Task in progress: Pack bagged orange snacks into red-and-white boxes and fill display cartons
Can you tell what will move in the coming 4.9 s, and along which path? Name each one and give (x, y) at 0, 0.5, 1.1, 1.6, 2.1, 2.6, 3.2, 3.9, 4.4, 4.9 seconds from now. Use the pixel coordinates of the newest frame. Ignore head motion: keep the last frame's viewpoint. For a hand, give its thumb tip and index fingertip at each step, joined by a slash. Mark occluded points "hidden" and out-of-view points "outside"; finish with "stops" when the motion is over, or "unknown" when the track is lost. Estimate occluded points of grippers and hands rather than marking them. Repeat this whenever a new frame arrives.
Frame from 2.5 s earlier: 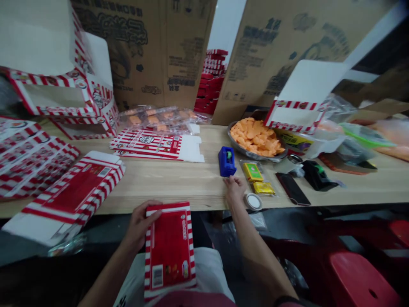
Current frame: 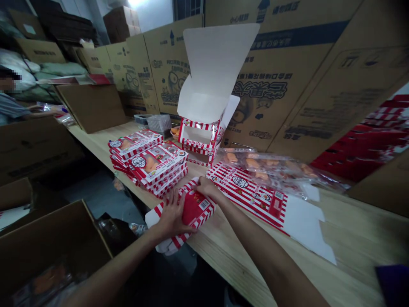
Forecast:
red-and-white striped snack box: (190, 207) (204, 224) (269, 297) outside outside outside outside outside outside outside
left hand: (196, 232)/(187, 194) (197, 221)/(192, 205) (256, 291)/(256, 275) outside (267, 306)/(253, 260) (258, 300)/(253, 282) (263, 306)/(259, 303) outside (276, 295)/(257, 267) (277, 278)/(269, 265)
right hand: (193, 187)/(196, 186) (213, 193)/(212, 193) outside/(291, 285) outside outside outside outside outside unknown

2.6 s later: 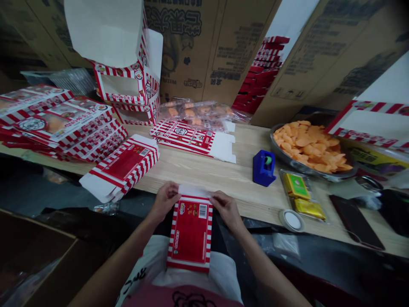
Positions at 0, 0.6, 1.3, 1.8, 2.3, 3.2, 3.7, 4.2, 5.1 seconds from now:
red-and-white striped snack box: (192, 231) (191, 235) (194, 236) (194, 216) (174, 208) (169, 222) (179, 180) (184, 175) (167, 184)
clear bag of orange snacks: hidden hidden hidden hidden hidden hidden (210, 121) (215, 125) (216, 169)
left hand: (183, 195)/(183, 189) (185, 196)/(185, 197) (187, 201)/(185, 199) (188, 185)/(184, 178) (190, 176)/(188, 173) (196, 193)/(197, 190) (153, 177)/(151, 174) (181, 190)/(183, 163) (174, 199)/(166, 171)

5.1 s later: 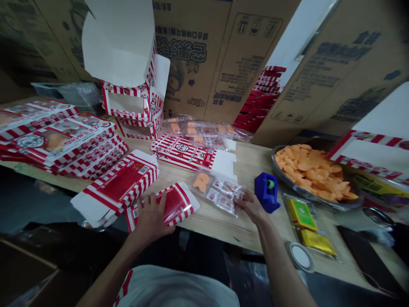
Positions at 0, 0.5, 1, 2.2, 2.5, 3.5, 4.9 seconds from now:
red-and-white striped snack box: (164, 207) (163, 210) (163, 211) (167, 214) (166, 216) (166, 215) (187, 272)
clear bag of orange snacks: (217, 191) (206, 194) hidden (206, 195) (208, 198) (210, 198) hidden
left hand: (171, 224)/(164, 192) (170, 230)/(165, 195) (171, 232)/(167, 195) (175, 234)/(172, 198) (174, 235)/(172, 200) (173, 233)/(173, 198) (180, 235)/(181, 232)
right hand: (232, 199)/(235, 192) (204, 178)/(203, 174) unknown

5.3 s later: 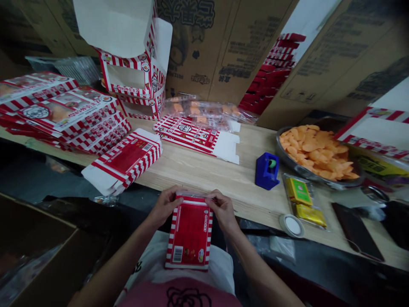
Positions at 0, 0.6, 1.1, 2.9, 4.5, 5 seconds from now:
red-and-white striped snack box: (190, 231) (192, 231) (195, 235) (199, 227) (183, 210) (48, 82)
left hand: (185, 198)/(185, 192) (188, 197)/(189, 198) (192, 200)/(197, 197) (198, 197)/(194, 191) unknown
right hand: (205, 199)/(206, 199) (205, 199)/(208, 200) (211, 204)/(211, 207) (271, 185)/(270, 192) (196, 186)/(201, 190) (156, 141)/(158, 146)

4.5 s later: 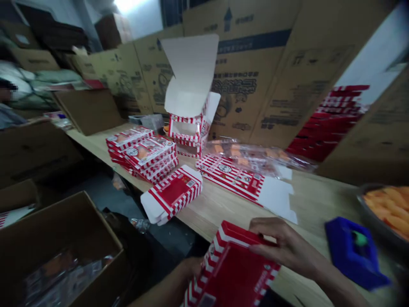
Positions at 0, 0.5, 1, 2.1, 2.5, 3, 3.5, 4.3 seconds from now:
red-and-white striped snack box: (233, 271) (145, 135) (143, 143) stops
red-and-white striped snack box: (174, 189) (174, 189) (174, 189) (232, 235) (235, 274) (232, 293) (229, 293) (231, 303)
right hand: (249, 245)/(254, 251) (201, 181)/(202, 185) unknown

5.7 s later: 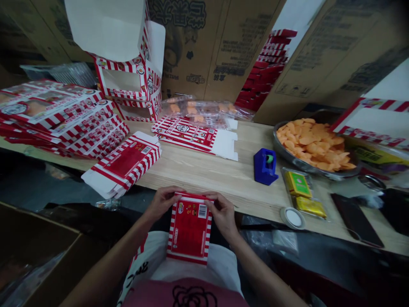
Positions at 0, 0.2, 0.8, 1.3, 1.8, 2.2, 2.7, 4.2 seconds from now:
red-and-white striped snack box: (190, 228) (191, 230) (195, 223) (174, 211) (174, 219) (183, 196) (187, 185) (172, 186)
clear bag of orange snacks: hidden hidden hidden hidden hidden hidden (201, 118) (210, 169)
left hand: (183, 196)/(185, 193) (183, 198)/(181, 195) (190, 192)/(187, 185) (194, 178)/(193, 175) (201, 189)/(200, 188) (181, 164)/(182, 164) (180, 189)/(190, 174) (181, 201)/(171, 171)
right hand: (206, 200)/(206, 201) (209, 203)/(207, 196) (275, 169)/(270, 171) (264, 177)/(262, 182) (201, 195)/(206, 192) (206, 177)/(197, 178) (193, 131)/(189, 131) (190, 166)/(186, 169)

